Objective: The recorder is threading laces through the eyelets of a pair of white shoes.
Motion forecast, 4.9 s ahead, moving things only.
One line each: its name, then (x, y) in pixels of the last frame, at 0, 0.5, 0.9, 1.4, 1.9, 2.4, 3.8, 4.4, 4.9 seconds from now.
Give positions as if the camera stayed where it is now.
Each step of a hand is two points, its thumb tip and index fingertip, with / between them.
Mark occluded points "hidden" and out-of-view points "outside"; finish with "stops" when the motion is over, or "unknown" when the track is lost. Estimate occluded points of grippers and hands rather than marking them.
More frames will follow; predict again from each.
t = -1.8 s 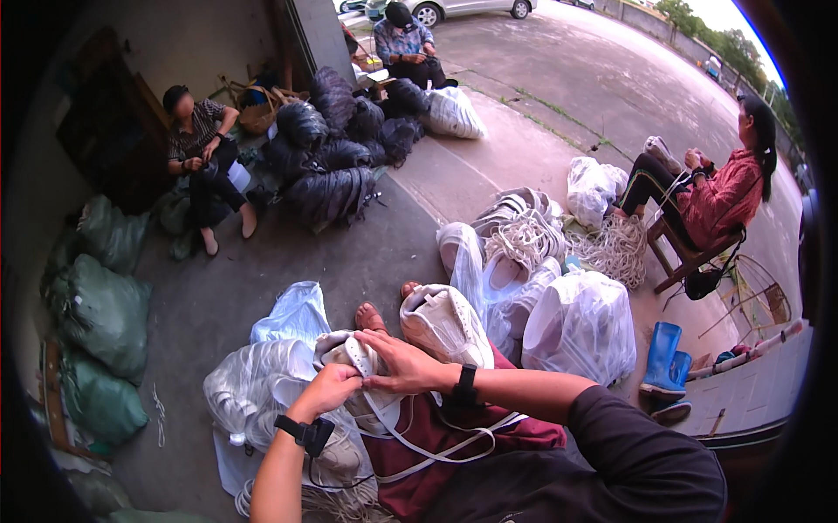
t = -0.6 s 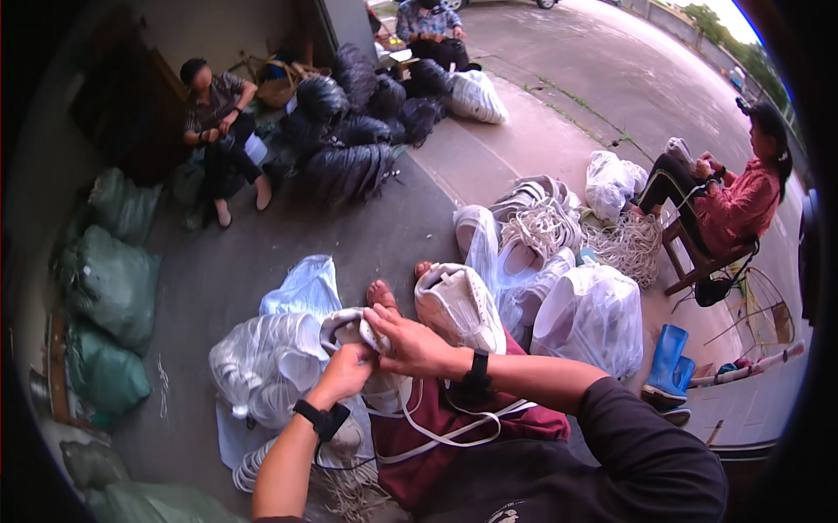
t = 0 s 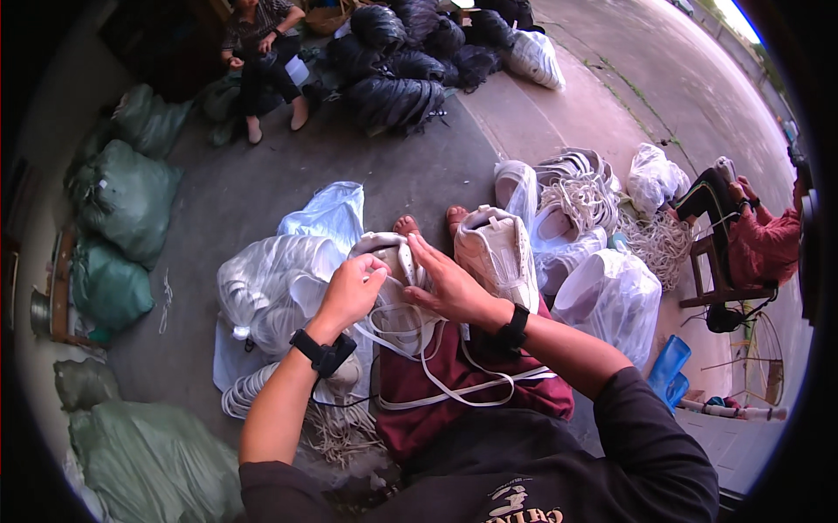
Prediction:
white high-top shoe: (393, 288) (393, 288) (395, 288) (401, 287) (402, 285) (415, 280) (424, 274) stops
flat white shoelace: (416, 353) (411, 339) (400, 302) (335, 283) (402, 299) (358, 279) (422, 289) stops
left hand: (387, 271)/(385, 271) (395, 285)/(388, 279) (376, 285)/(370, 285) (274, 254)/(268, 245) (394, 297)/(385, 293) (310, 258)/(299, 246) (424, 282)/(418, 276) (424, 284)/(412, 288) (425, 277)/(413, 275)
right hand: (414, 292)/(414, 237) (419, 312)/(429, 304) (421, 310)/(428, 309) (429, 307)/(433, 307) (430, 308)/(433, 306) (442, 301)/(443, 303) (440, 295)/(448, 298) (435, 300)/(452, 300) (440, 295)/(450, 298)

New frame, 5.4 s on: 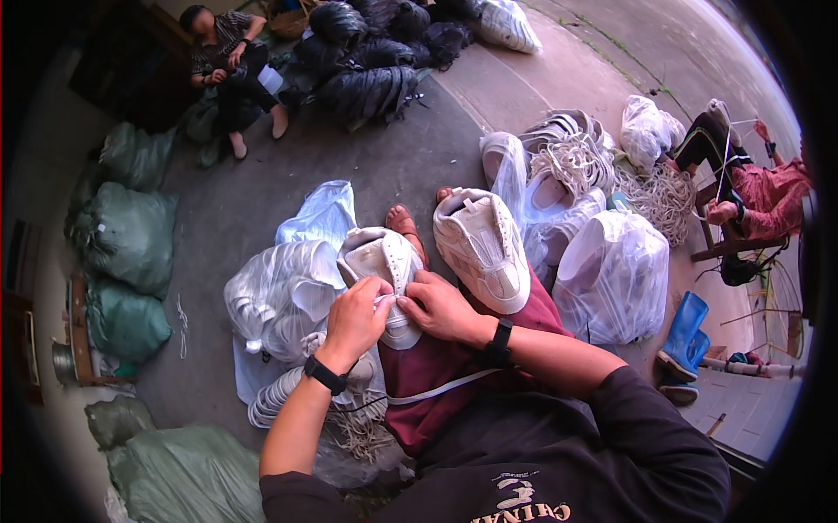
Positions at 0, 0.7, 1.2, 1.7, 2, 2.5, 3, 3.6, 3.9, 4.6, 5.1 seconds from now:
white high-top shoe: (386, 277) (393, 275) (396, 275) (394, 276) (393, 276) (397, 273) (404, 269) (418, 265) (426, 263) (447, 253) (455, 250)
flat white shoelace: (390, 299) (397, 297) (394, 288) (385, 281) (385, 281) (397, 291) (410, 291) (421, 287) (425, 281) (440, 270) (444, 266)
left hand: (395, 297)/(390, 290) (402, 296)/(396, 289) (392, 281)/(381, 283) (384, 278)/(377, 280) (382, 274)/(374, 279) (404, 293)/(398, 285) (413, 287)/(407, 283) (429, 282)/(421, 281) (427, 277)/(417, 275) (434, 266)/(420, 269) (433, 266)/(421, 274)
right hand: (405, 300)/(416, 300) (412, 298)/(422, 299) (414, 295)/(424, 295) (412, 289)/(423, 294) (411, 289)/(421, 293) (418, 296)/(430, 295) (423, 296)/(435, 295) unknown

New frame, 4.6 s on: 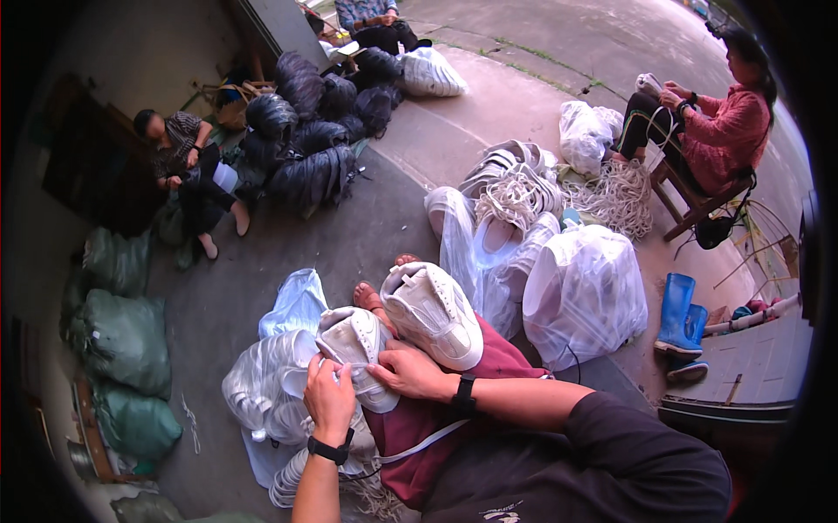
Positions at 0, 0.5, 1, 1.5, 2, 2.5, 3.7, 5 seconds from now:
flat white shoelace: (356, 367) (360, 363) (359, 364) (360, 364) (342, 378) (340, 376) (294, 427) (367, 500)
left hand: (351, 365)/(341, 369) (353, 364)/(346, 372) (348, 361)/(344, 371) (351, 362)/(348, 371) (335, 377)/(330, 385) (330, 376)/(327, 385) (225, 449)/(236, 456) outside/(320, 518)
right hand: (374, 366)/(389, 369) (379, 361)/(395, 364) (376, 363)/(394, 365) (378, 364)/(392, 367) (362, 374)/(378, 378) (363, 372)/(376, 375) (369, 379)/(381, 380) outside

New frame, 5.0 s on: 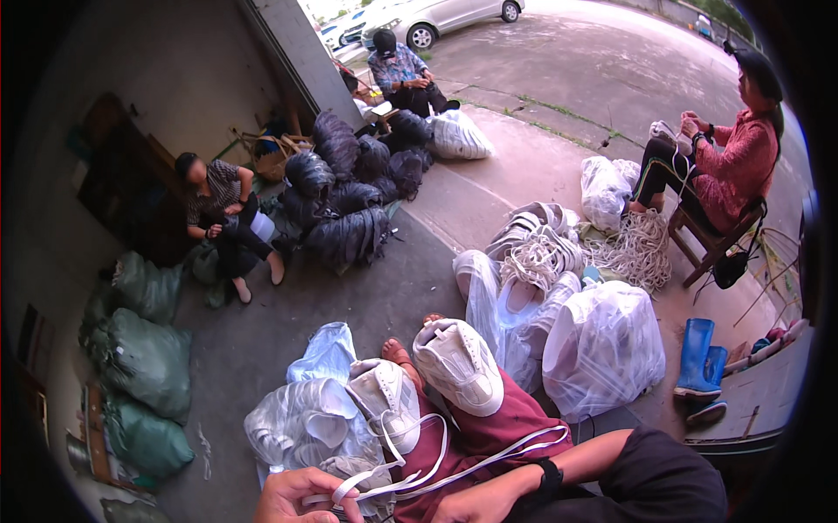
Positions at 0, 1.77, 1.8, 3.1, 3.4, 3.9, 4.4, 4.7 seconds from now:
flat white shoelace: (390, 471) (369, 469) (368, 469) (353, 472) (348, 474) stops
left hand: (343, 521)/(352, 487) (337, 499)/(352, 475) (337, 500)/(352, 476) (326, 500)/(343, 479) (324, 501)/(340, 479) (321, 500)/(338, 478) (319, 500)/(336, 478) (323, 494)/(341, 476)

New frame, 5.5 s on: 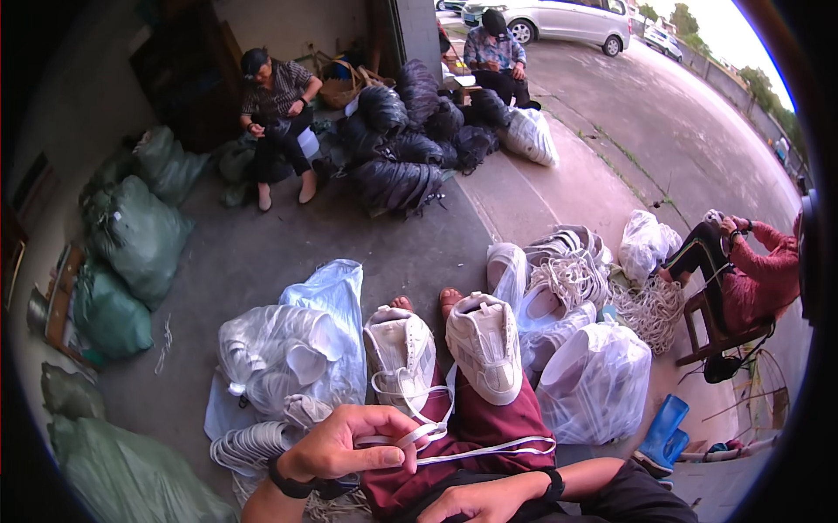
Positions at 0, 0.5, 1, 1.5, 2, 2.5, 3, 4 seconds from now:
flat white shoelace: (424, 433) (400, 437) (412, 431) (430, 428) (447, 423) (463, 418) (480, 413) (500, 408)
left hand: (405, 457)/(427, 437) (379, 455)/(403, 438) (382, 448)/(400, 436) (397, 443)/(413, 432) unknown
right hand: outside outside outside outside outside outside outside (505, 513)/(488, 520)

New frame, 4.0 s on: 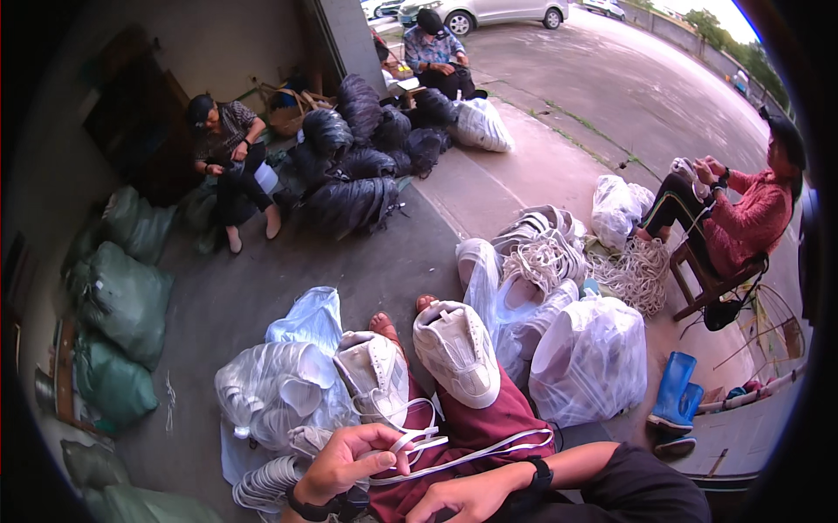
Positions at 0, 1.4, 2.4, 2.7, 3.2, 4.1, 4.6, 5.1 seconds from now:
flat white shoelace: (419, 441) (393, 406) (401, 396) (400, 393) (398, 399) (391, 399) (379, 404) (378, 403)
left hand: (396, 456)/(411, 445) (458, 515)/(468, 496) (447, 518)/(463, 498) (435, 508)/(451, 493) (416, 489)/(438, 479) (391, 483)/(411, 467) (379, 471)/(394, 459) (352, 464)/(366, 453)
right hand: outside (530, 390)/(517, 412) (611, 336)/(596, 352) (621, 327)/(607, 344) (577, 337)/(559, 337) (518, 366)/(509, 358) (504, 372)/(498, 364) (505, 372)/(504, 355)

